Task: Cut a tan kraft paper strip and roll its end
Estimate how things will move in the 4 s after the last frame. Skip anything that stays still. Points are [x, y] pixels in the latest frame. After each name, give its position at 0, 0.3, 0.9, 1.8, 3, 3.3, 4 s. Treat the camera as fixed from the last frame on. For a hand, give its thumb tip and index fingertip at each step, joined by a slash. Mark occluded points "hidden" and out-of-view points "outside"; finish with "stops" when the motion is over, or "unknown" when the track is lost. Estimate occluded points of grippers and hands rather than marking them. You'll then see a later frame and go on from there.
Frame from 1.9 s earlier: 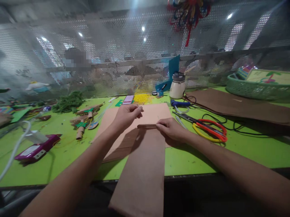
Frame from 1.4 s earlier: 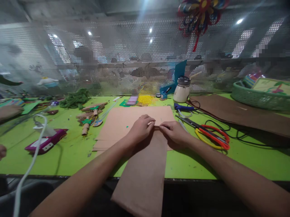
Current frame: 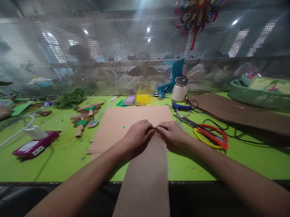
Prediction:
tan kraft paper strip: [146, 169] [156, 165] [160, 166] [160, 163] [156, 167] [157, 167] [158, 166]
left hand: [154, 131]/[153, 132] [152, 131]/[153, 132] [149, 131]/[149, 134] [145, 125]/[146, 129] [148, 127]/[148, 128] [147, 127]/[148, 127] [149, 128]/[149, 129]
right hand: [157, 129]/[157, 135] [158, 129]/[159, 135] [158, 127]/[160, 130] [163, 125]/[159, 123] [160, 130]/[157, 129] [159, 129]/[161, 132] [159, 129]/[156, 130]

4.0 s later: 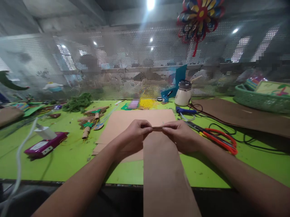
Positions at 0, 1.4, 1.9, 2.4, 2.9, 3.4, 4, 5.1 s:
tan kraft paper strip: [164, 169] [157, 171] [160, 176] [162, 170] [162, 173] [165, 175] [160, 173] [168, 172]
left hand: [154, 130]/[154, 132] [156, 123]/[158, 129] [161, 134]/[157, 140] [159, 133]/[155, 140] [157, 133]/[155, 139] [157, 133]/[157, 139] [156, 133]/[156, 139] [157, 130]/[158, 132]

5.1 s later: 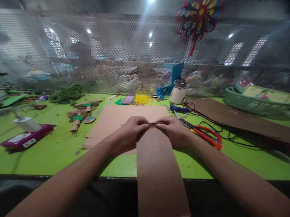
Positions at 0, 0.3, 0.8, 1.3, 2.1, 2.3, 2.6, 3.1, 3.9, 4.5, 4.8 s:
tan kraft paper strip: [158, 166] [160, 166] [160, 167] [156, 166] [156, 166] [158, 167] [158, 167] [158, 168] [158, 166] [152, 161] [150, 162]
left hand: [150, 126]/[151, 129] [148, 129]/[152, 130] [149, 130]/[151, 132] [149, 128]/[150, 131] [148, 128]/[149, 130] [149, 130]/[150, 131] [151, 125]/[153, 130] [151, 130]/[149, 136] [150, 130]/[149, 135] [148, 126]/[150, 126] [147, 126]/[150, 125]
right hand: [156, 127]/[154, 126] [158, 127]/[156, 126] [160, 131]/[154, 127] [159, 131]/[154, 126] [158, 131]/[152, 126] [156, 130]/[151, 128] [155, 129]/[151, 127] [155, 130]/[151, 128] [158, 121]/[160, 134] [158, 125]/[155, 129] [158, 125]/[157, 131]

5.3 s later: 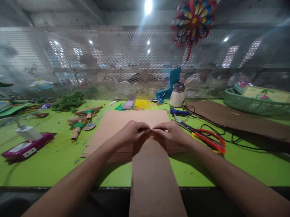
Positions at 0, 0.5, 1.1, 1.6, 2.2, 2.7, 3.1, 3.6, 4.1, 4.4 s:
left hand: [150, 132]/[152, 132] [145, 132]/[146, 135] [145, 133]/[147, 135] [146, 132]/[147, 133] [145, 131]/[144, 136] [144, 132]/[143, 139] [144, 133]/[145, 135] [144, 133]/[140, 138] [145, 130]/[141, 140] [145, 131]/[138, 138]
right hand: [155, 132]/[151, 134] [156, 132]/[155, 137] [157, 133]/[155, 139] [157, 132]/[157, 138] [156, 131]/[157, 137] [156, 131]/[155, 136] stops

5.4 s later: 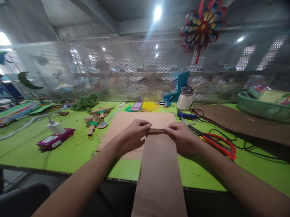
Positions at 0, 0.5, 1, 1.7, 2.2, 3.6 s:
left hand: [154, 127]/[152, 132] [158, 134]/[154, 139] [158, 133]/[153, 138] [158, 133]/[156, 138] [152, 132]/[154, 134] [150, 133]/[146, 136]
right hand: [165, 130]/[170, 136] [163, 132]/[167, 138] [163, 132]/[166, 138] [162, 131]/[163, 136] [164, 132]/[168, 137] [163, 133]/[165, 137]

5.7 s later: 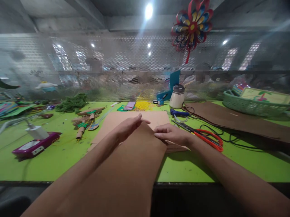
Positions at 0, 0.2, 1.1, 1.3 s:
tan kraft paper strip: [129, 167] [142, 173] [146, 167] [146, 167]
left hand: [143, 115]/[151, 126] [151, 132]/[154, 131] [146, 129]/[147, 128] [146, 130]/[148, 130]
right hand: [155, 136]/[151, 139] [154, 136]/[149, 138] [157, 131]/[156, 132] [158, 132]/[155, 133]

